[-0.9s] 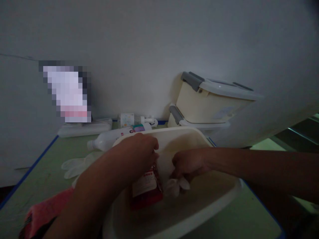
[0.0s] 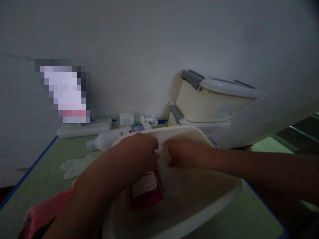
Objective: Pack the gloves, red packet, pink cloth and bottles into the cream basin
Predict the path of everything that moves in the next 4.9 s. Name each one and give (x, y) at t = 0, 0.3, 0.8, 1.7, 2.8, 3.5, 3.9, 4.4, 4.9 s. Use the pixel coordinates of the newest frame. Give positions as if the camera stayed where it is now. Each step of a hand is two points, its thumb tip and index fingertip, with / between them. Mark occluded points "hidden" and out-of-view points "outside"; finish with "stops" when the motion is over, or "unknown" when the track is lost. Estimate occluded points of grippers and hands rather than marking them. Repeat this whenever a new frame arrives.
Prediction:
cream plastic basin: (173, 188) (173, 188) (173, 188) (185, 181) (216, 160) (235, 164) stops
red packet with white label: (146, 183) (146, 182) (146, 182) (165, 192) (210, 161) (220, 179) stops
white latex glove: (169, 177) (169, 180) (169, 177) (197, 188) hidden hidden hidden hidden hidden
white latex glove: (78, 167) (78, 167) (78, 167) (78, 167) (78, 167) (78, 167) (83, 191) (95, 220) (98, 182)
left hand: (155, 153)/(153, 160) (153, 154)/(152, 159) (154, 157)/(153, 159) (148, 140)/(140, 148) (183, 128)/(174, 128) (88, 179)/(97, 166) (114, 156)/(115, 157) (133, 161)/(131, 162) (109, 131)/(110, 137)
right hand: (171, 166)/(169, 163) (171, 180)/(173, 177) (183, 187)/(182, 199) (231, 153)/(216, 131) (237, 137)/(232, 124) (122, 159)/(120, 156) (132, 181)/(134, 152) (139, 185)/(151, 145) (124, 144)/(131, 157)

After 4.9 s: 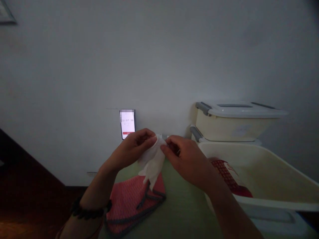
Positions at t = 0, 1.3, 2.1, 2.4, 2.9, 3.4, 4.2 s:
white latex glove: (154, 159) (180, 162) (183, 166) (180, 168) (181, 176) (185, 182) (169, 155)
left hand: (157, 139)/(156, 143) (167, 137)/(164, 138) (170, 145)/(171, 144) (169, 147)/(173, 151) (160, 153)/(147, 161) (173, 156)/(166, 164) (165, 133)/(156, 131)
right hand: (162, 147)/(165, 154) (195, 137)/(192, 127) (196, 135)/(194, 138) (198, 137)/(196, 141) (195, 149)/(192, 155) (207, 152)/(207, 163) (190, 134)/(192, 132)

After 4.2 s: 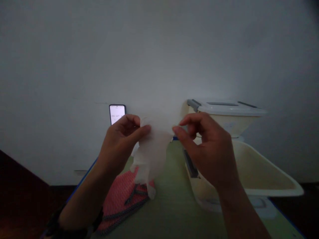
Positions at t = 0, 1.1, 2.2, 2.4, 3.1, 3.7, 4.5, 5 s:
white latex glove: (154, 149) (163, 157) (160, 159) (164, 160) (160, 160) (163, 159) (157, 155) (151, 159)
left hand: (152, 128)/(144, 125) (152, 124)/(152, 128) (146, 130)/(148, 129) (144, 130)/(148, 134) (149, 135)/(151, 136) (151, 129)/(141, 124) (146, 124)/(144, 120) (156, 138)/(146, 129)
right hand: (177, 129)/(179, 127) (173, 133)/(175, 128) (176, 138)/(183, 137) (181, 137)/(182, 133) (184, 139)/(186, 144) (179, 133)/(190, 127) (185, 127)/(188, 125) (166, 145)/(169, 138)

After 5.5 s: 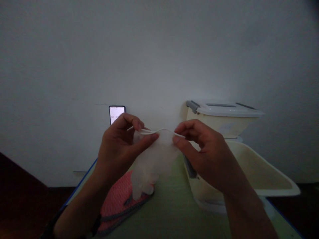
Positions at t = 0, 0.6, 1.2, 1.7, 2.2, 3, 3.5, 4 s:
white latex glove: (152, 161) (169, 165) (158, 162) (159, 166) (160, 166) (157, 157) (162, 159) (174, 151)
left hand: (158, 137)/(140, 133) (163, 138)/(157, 143) (155, 131)/(145, 135) (162, 133)/(149, 135) (163, 137)/(166, 133) (159, 130)/(162, 128) (163, 137)/(157, 129) (173, 152)/(167, 145)
right hand: (175, 138)/(175, 136) (175, 138)/(184, 126) (176, 143)/(188, 132) (163, 148)/(176, 137) (169, 141)/(181, 133) (176, 135)/(180, 123) (175, 133)/(180, 133) (186, 125)/(195, 124)

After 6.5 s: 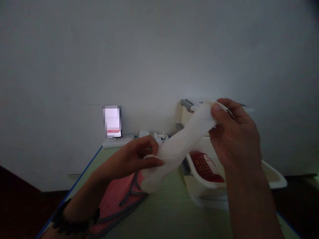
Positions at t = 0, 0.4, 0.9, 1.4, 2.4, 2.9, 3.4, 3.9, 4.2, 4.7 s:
white latex glove: (180, 145) (187, 133) (190, 133) (185, 141) (173, 157) (174, 154) (183, 157) (185, 150) (188, 146) (181, 144)
left hand: (161, 164)/(155, 155) (156, 156)/(157, 156) (156, 150)/(155, 153) (151, 149)/(159, 144) (171, 164)/(164, 170) (174, 173)/(165, 151) (168, 200)/(175, 159) (166, 187)/(171, 179) (170, 187)/(178, 170) (171, 170)/(170, 163)
right hand: (212, 106)/(218, 103) (219, 105)/(225, 103) (231, 104)/(241, 104) (205, 110)/(213, 107) (186, 118)/(195, 109) (196, 111)/(205, 108) (210, 107)/(220, 105) (218, 105)/(230, 104) (207, 108)/(216, 106) (195, 112)/(204, 110)

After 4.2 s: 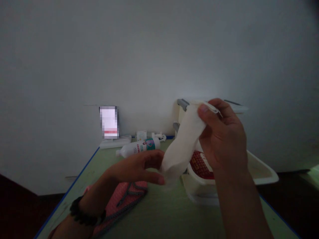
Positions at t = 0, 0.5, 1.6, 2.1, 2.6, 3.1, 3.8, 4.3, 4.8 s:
white latex glove: (183, 144) (176, 142) (179, 138) (167, 148) (163, 153) (161, 162) (175, 150) (174, 151) (162, 155)
left hand: (166, 185)/(174, 168) (167, 169)/(166, 162) (161, 169)/(159, 165) (161, 171)/(162, 141) (168, 161)/(170, 163) (170, 168)/(173, 171) (168, 185)/(172, 174) (155, 194)/(167, 178) (170, 168)/(171, 167)
right hand: (200, 106)/(209, 104) (189, 110)/(198, 108) (199, 107)/(208, 105) (173, 122)/(181, 115) (169, 124)/(176, 117) (168, 122)/(178, 117) (199, 107)/(211, 105) (200, 106)/(210, 105) (166, 123)/(176, 118)

